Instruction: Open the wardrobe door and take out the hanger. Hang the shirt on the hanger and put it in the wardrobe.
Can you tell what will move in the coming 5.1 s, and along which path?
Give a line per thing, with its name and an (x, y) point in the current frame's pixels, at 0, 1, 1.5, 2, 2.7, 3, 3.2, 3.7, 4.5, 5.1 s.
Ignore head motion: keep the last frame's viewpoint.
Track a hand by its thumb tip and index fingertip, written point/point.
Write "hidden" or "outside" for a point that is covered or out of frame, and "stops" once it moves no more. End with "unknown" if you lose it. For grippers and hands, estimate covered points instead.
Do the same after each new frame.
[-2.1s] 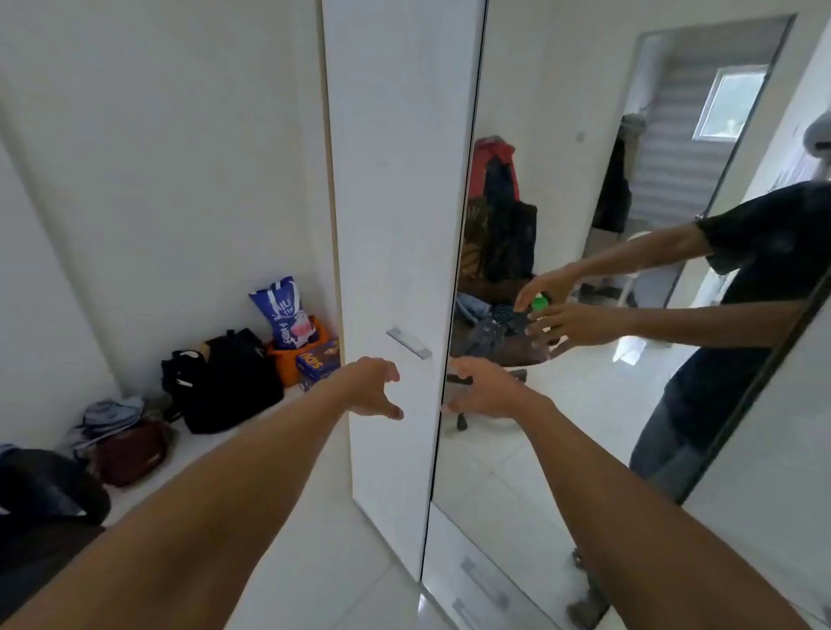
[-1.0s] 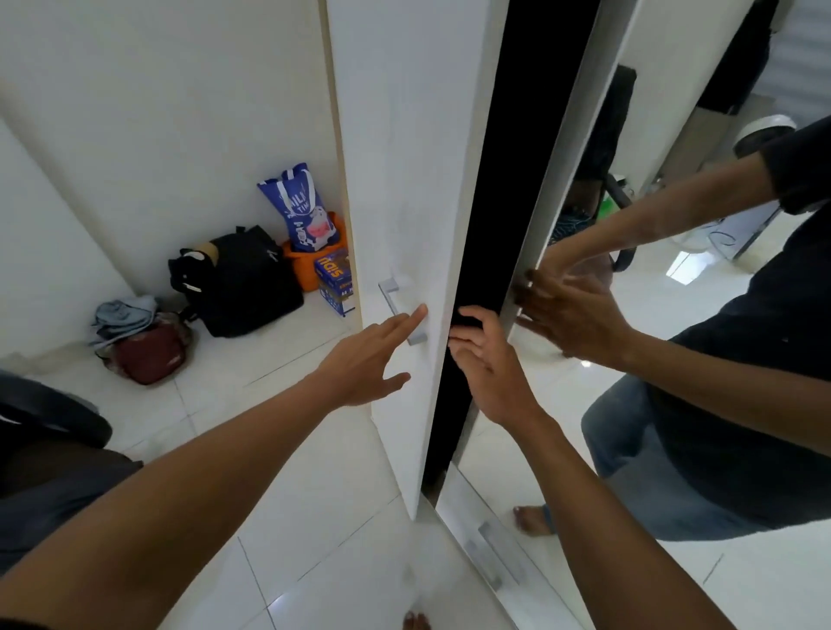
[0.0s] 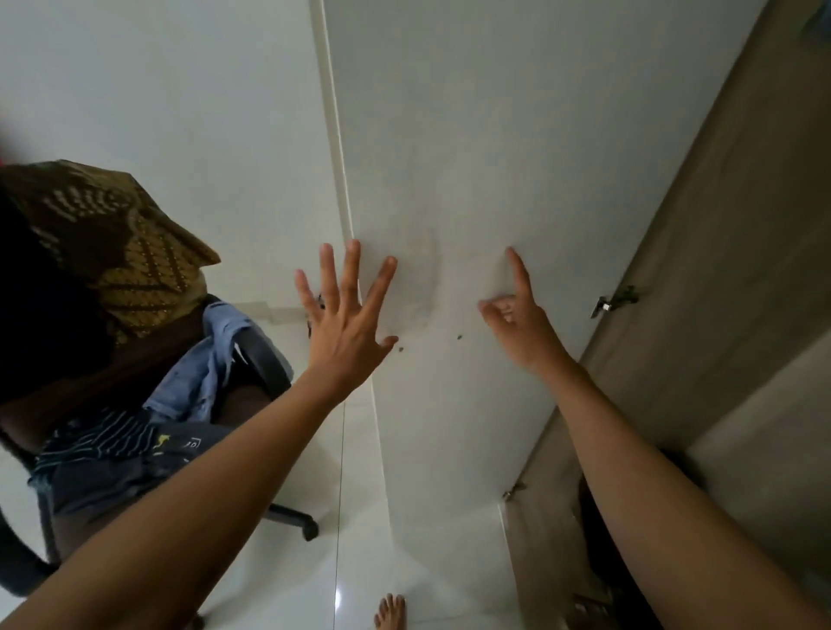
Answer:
white wardrobe door: (487, 234) outside outside outside outside outside outside outside outside hidden
blue plastic hanger: hidden outside outside outside outside outside outside outside outside (115, 190)
left hand: (398, 341)/(385, 254) (551, 168)/(553, 114) outside outside outside outside outside outside outside (95, 226)/(57, 160)
right hand: (480, 300)/(513, 245) (559, 237)/(604, 167) outside outside outside outside outside outside (76, 181)/outside (153, 220)/(126, 151)

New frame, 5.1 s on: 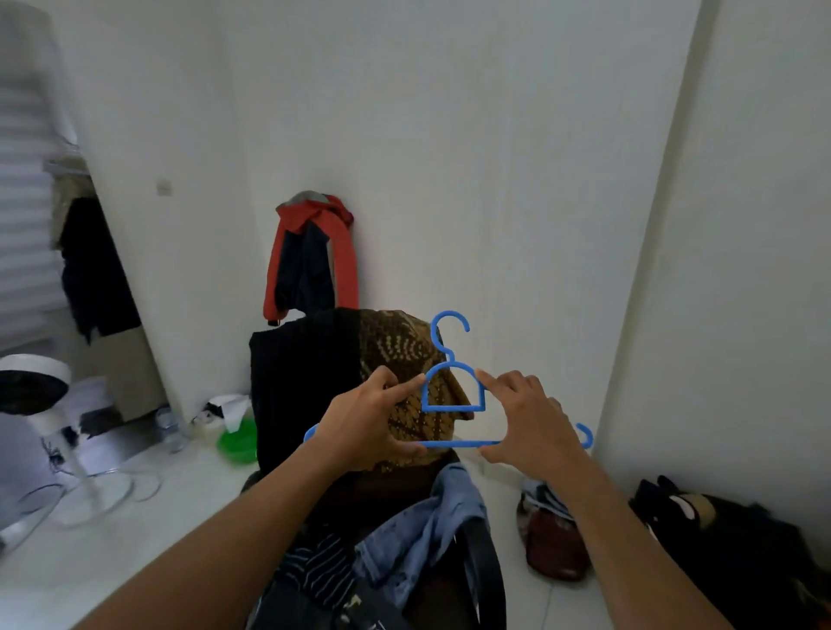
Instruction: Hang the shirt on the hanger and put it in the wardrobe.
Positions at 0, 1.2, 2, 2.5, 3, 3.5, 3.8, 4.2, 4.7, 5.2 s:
blue plastic hanger: (452, 400) (442, 289) (439, 297) (441, 309) (446, 306) (450, 307) (460, 299) (469, 277) (474, 235) (475, 184)
brown batik shirt: (409, 370) (409, 370) (409, 385) (409, 392) (411, 400) (407, 404) (405, 403) (407, 391) (429, 337) (436, 292)
left hand: (428, 445)/(424, 368) (403, 329)/(395, 306) (384, 347)/(388, 337) (391, 380)/(393, 370) (406, 358)/(395, 354) (380, 305)/(382, 305) (384, 311)/(384, 309) (403, 288)/(405, 279) (457, 229)/(462, 211) (459, 207)/(461, 157)
right hand: (475, 445)/(478, 366) (451, 317)/(458, 283) (447, 323)/(453, 291) (450, 336)/(455, 302) (455, 333)/(459, 299) (461, 334)/(464, 299) (470, 328)/(474, 292) (477, 307)/(487, 270) (471, 265)/(486, 226) (474, 214)/(491, 170)

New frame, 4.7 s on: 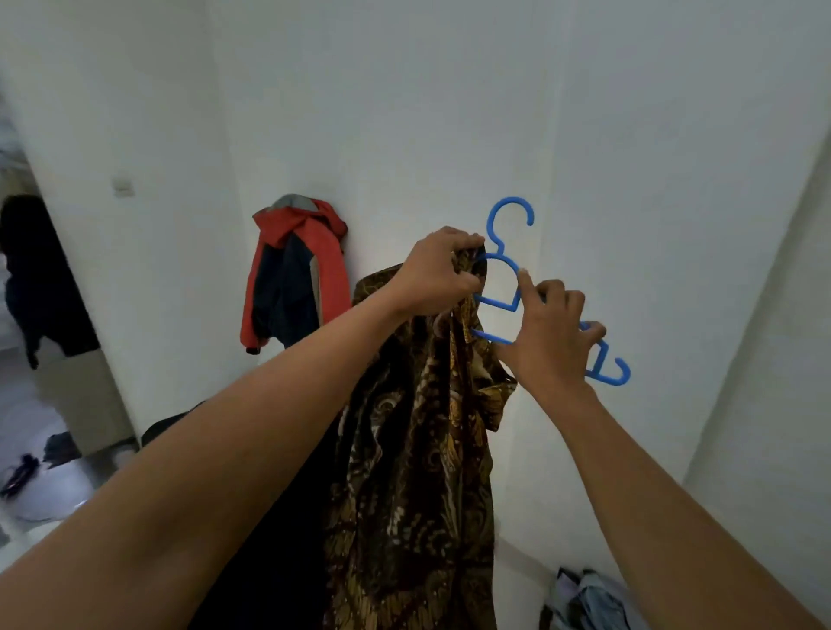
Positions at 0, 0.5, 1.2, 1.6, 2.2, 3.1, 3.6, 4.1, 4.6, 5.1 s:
blue plastic hanger: (499, 294) (504, 200) (454, 105) (372, 127) (361, 132) (409, 162) (395, 191) (417, 153) hidden hidden
brown batik shirt: (413, 455) (430, 382) (374, 336) (362, 336) (361, 336) (404, 355) (393, 387) (393, 426) hidden hidden
left hand: (466, 284)/(478, 247) (470, 246)/(479, 145) (423, 171)/(419, 36) (350, 179)/(338, 63) (340, 184)/(321, 67) (398, 167)/(358, 83) (348, 213)/(325, 227) (349, 241)/(352, 66) unknown
right hand: (491, 342)/(522, 274) (500, 256)/(538, 171) (468, 278)/(463, 266) (519, 209)/(521, 187) (524, 153)/(515, 132) (396, 229)/(392, 82) (397, 265)/(397, 120) (408, 252)/(386, 7) unknown

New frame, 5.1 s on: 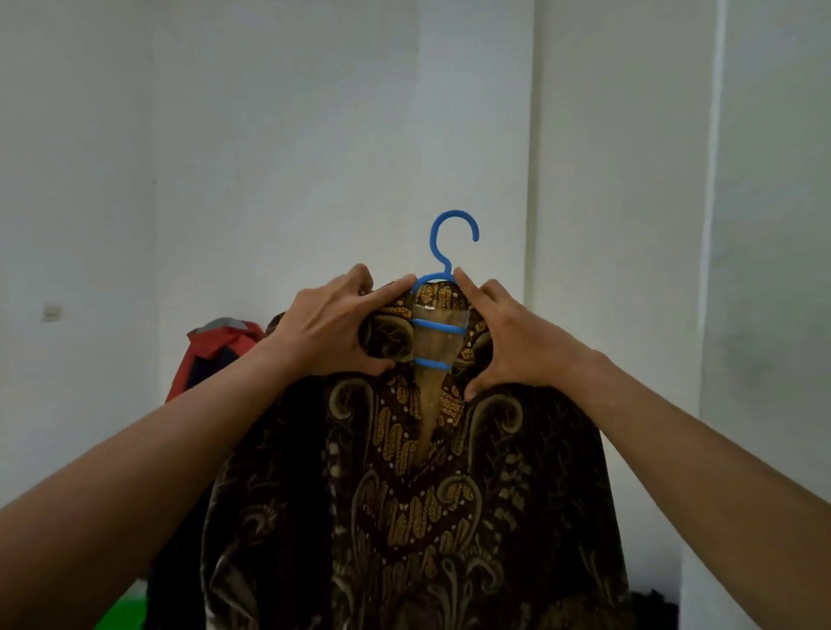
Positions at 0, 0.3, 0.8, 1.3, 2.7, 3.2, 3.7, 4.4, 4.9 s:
blue plastic hanger: (440, 322) (498, 322) (816, 398) hidden hidden hidden hidden hidden hidden
brown batik shirt: (422, 481) (457, 510) outside hidden hidden hidden hidden hidden hidden
left hand: (396, 361)/(407, 269) (450, 376)/(467, 268) (692, 486)/(700, 287) outside unknown
right hand: (461, 401)/(460, 266) (513, 402)/(526, 247) (820, 534)/outside unknown

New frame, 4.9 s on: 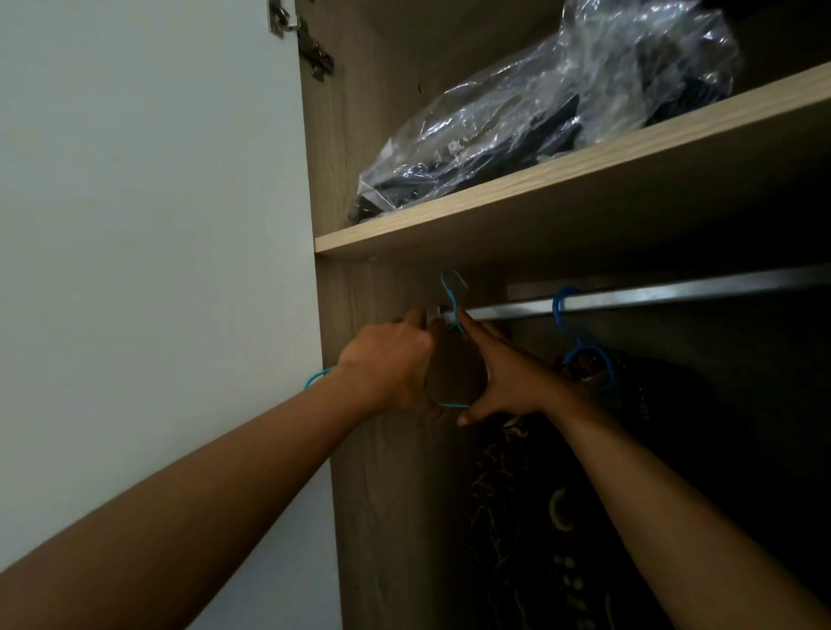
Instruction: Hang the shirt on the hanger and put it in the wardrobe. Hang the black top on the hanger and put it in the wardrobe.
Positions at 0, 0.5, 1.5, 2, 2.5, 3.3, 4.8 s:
teal wire hanger: (453, 364) (378, 377) hidden hidden hidden hidden hidden
left hand: (442, 405)/(445, 318) (364, 449)/(366, 325) unknown
right hand: (458, 424)/(462, 308) (389, 455)/(383, 303) unknown

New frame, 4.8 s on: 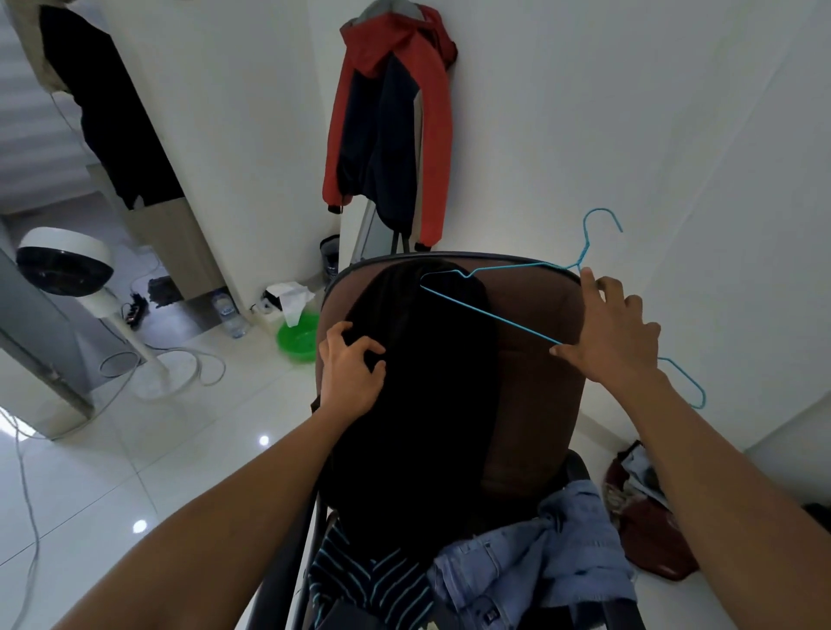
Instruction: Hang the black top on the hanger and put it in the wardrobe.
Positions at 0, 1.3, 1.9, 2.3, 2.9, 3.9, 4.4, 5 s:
teal wire hanger: (569, 305) (617, 278) (662, 277) (644, 284) (598, 292) (590, 290) (633, 259) (695, 198)
black top: (415, 396) (428, 403) (467, 354) (465, 358) (421, 375) (418, 390) (403, 410) (403, 543)
left hand: (381, 364)/(381, 352) (409, 309)/(422, 258) (457, 231)/(470, 169) (462, 184)/(448, 174) (356, 245)/(354, 243) (390, 283)/(404, 271) (366, 250)/(401, 224) (438, 143)/(466, 93)
right hand: (551, 351)/(588, 271) (577, 331)/(645, 245) (616, 329)/(694, 248) (603, 334)/(668, 255) (571, 340)/(622, 257) (564, 337)/(611, 257) (575, 316)/(669, 228) (609, 324)/(777, 164)

